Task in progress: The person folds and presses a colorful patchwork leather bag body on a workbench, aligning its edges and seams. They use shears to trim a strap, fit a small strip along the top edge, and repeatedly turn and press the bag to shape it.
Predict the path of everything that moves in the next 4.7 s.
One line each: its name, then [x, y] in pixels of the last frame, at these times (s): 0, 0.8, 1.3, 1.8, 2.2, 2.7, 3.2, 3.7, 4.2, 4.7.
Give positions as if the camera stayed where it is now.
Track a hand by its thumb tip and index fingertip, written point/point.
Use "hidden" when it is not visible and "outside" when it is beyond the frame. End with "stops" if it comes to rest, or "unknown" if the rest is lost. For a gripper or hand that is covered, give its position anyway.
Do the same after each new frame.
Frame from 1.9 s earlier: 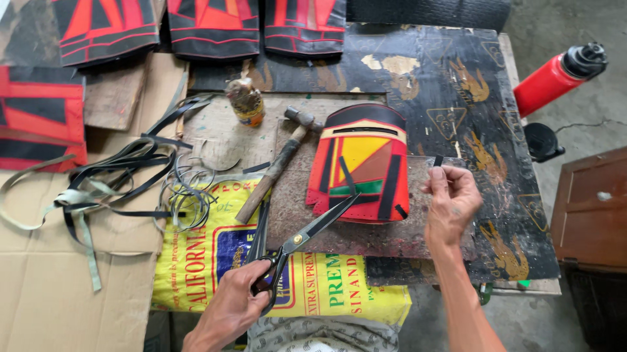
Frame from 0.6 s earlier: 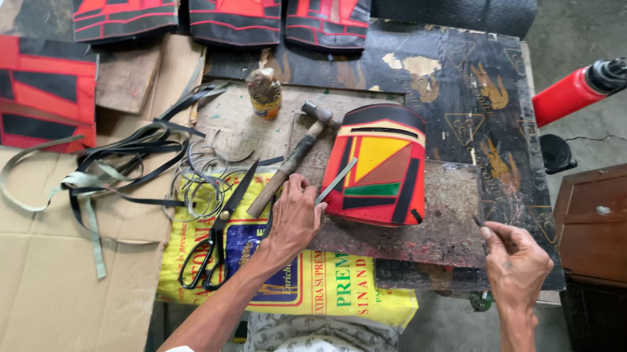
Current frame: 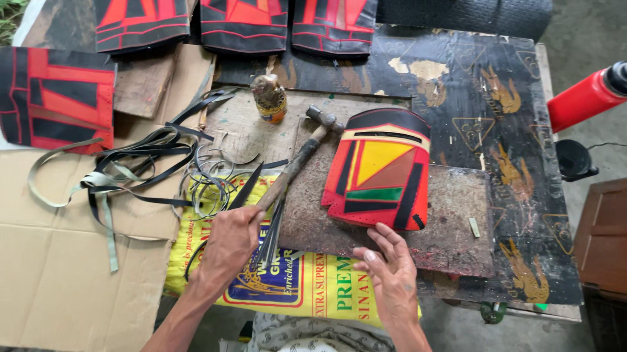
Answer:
colorful patchwork leather bag body: [379, 170] [382, 160] [405, 165] [390, 221] [395, 230] [401, 278] [405, 271] [403, 275] stops
left hand: [263, 211]/[262, 213] [340, 204]/[314, 174] [368, 225]/[370, 196] [368, 153]/[368, 124] [383, 175]/[386, 175] [423, 280]/[429, 260] [417, 279]/[433, 248] [427, 273]/[396, 246] [415, 281]/[394, 248] [417, 274]/[392, 240]
right hand: [369, 255]/[380, 227] [367, 220]/[374, 186] [387, 233]/[405, 197] [441, 261]/[461, 238] [431, 316]/[466, 269] [455, 284]/[441, 248] [452, 282]/[451, 268] [445, 274]/[455, 268] [442, 286]/[446, 272] [435, 278]/[429, 259]

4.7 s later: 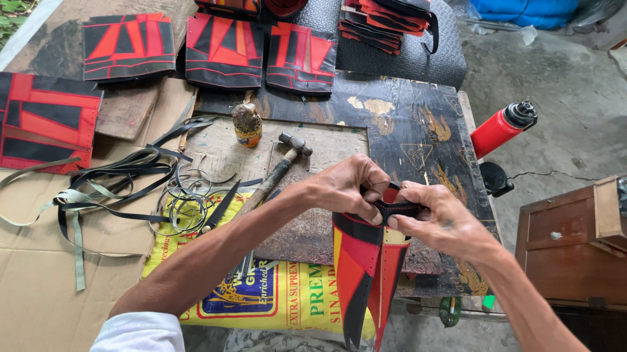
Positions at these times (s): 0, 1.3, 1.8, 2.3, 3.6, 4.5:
colorful patchwork leather bag body: [369, 262] [347, 204] [329, 194] [340, 177] [336, 160] [335, 158]
left hand: [376, 223]/[357, 198] [300, 244]/[297, 218] [271, 249]/[281, 236] [316, 222]/[321, 210] [328, 206]/[333, 191] [331, 200]/[334, 187]
right hand: [388, 223]/[383, 213] [372, 178]/[381, 178] [358, 158]/[364, 156] [365, 136]/[373, 115] [348, 209]/[351, 164] [344, 203]/[350, 160]

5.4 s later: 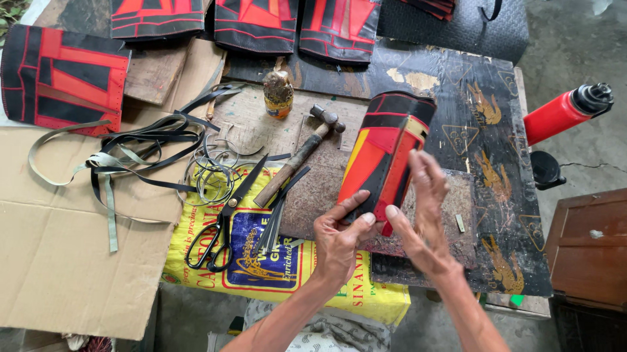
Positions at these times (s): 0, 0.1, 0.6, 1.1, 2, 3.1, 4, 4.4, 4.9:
colorful patchwork leather bag body: [386, 156] [387, 164] [386, 172] [390, 171] [391, 170] [388, 172] [388, 172] [389, 161] [385, 165]
left hand: [370, 217]/[368, 193] [370, 225]/[369, 203] [357, 229]/[360, 209] [363, 222]/[358, 205] [364, 217]/[366, 197] [365, 216]/[363, 206] [369, 217]/[369, 210] [372, 204]/[370, 193] [368, 202]/[366, 195]
right hand: [386, 213]/[414, 153] [388, 210]/[423, 140] [387, 214]/[418, 118] [386, 216]/[427, 119] [380, 221]/[421, 124] [386, 210]/[420, 128] [388, 206]/[419, 127] [390, 192]/[422, 118] [387, 206]/[416, 122]

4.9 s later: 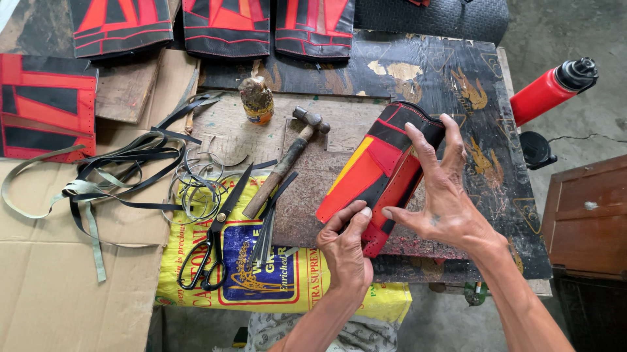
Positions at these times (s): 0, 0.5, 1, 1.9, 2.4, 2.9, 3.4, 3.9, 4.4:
colorful patchwork leather bag body: [378, 173] [379, 178] [381, 180] [386, 175] [386, 181] [383, 182] [389, 177] [392, 182] [389, 187]
left hand: [365, 212]/[361, 204] [369, 213]/[364, 208] [375, 215]/[372, 214] [414, 168]/[424, 79] [401, 172]/[421, 92] [394, 173]/[420, 93] [409, 137]/[414, 112] [405, 146]/[409, 114] [400, 161]/[428, 121]
right hand: [384, 217]/[407, 128] [384, 216]/[412, 132] [383, 211]/[418, 132] [402, 183]/[418, 115] [405, 185]/[418, 119] [403, 185]/[415, 121] [431, 141]/[435, 104] [429, 139]/[431, 116] [425, 154]/[420, 136]

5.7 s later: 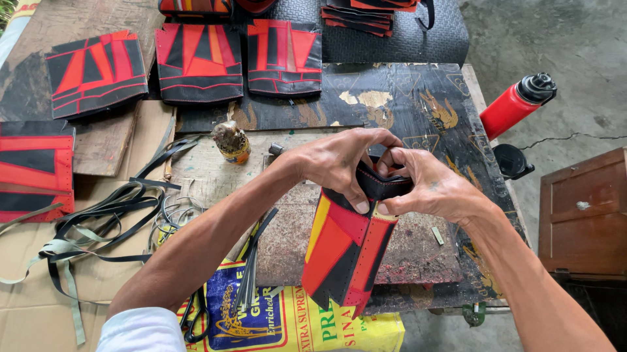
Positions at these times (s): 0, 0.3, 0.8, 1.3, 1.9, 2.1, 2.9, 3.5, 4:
colorful patchwork leather bag body: [350, 241] [351, 240] [356, 228] [343, 225] stops
left hand: [360, 212]/[399, 148] [363, 212]/[401, 147] [367, 198]/[387, 132] [353, 204]/[361, 144] [351, 206]/[359, 148] [350, 204]/[359, 149] [350, 205]/[366, 144] [359, 199]/[367, 141] [362, 202]/[368, 145]
right hand: [383, 211]/[385, 180] [384, 213]/[387, 181] [386, 194]/[400, 167] [374, 205]/[370, 181] [367, 200]/[368, 181] [367, 200]/[368, 180] [363, 228]/[369, 172] [373, 209]/[370, 174] [356, 216]/[372, 172]

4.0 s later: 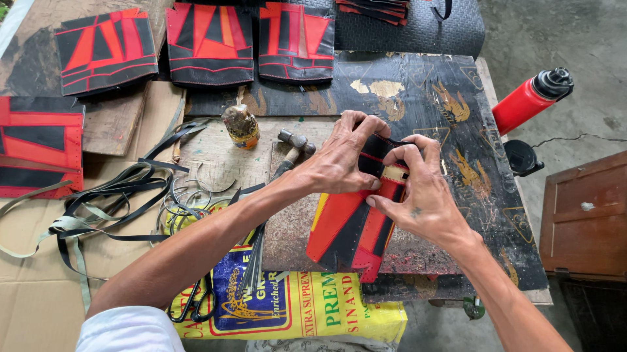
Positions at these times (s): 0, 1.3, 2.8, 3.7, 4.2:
colorful patchwork leather bag body: [356, 209] [374, 245] [356, 246] [353, 256] [349, 257]
left hand: [376, 189]/[385, 134] [358, 278]/[351, 261] [328, 276]/[330, 257] [330, 266]/[333, 246] [314, 285]/[331, 248]
right hand: [371, 202]/[389, 159] [403, 249]/[461, 187] [378, 245]/[386, 199] [379, 276]/[407, 223] [373, 276]/[400, 216]

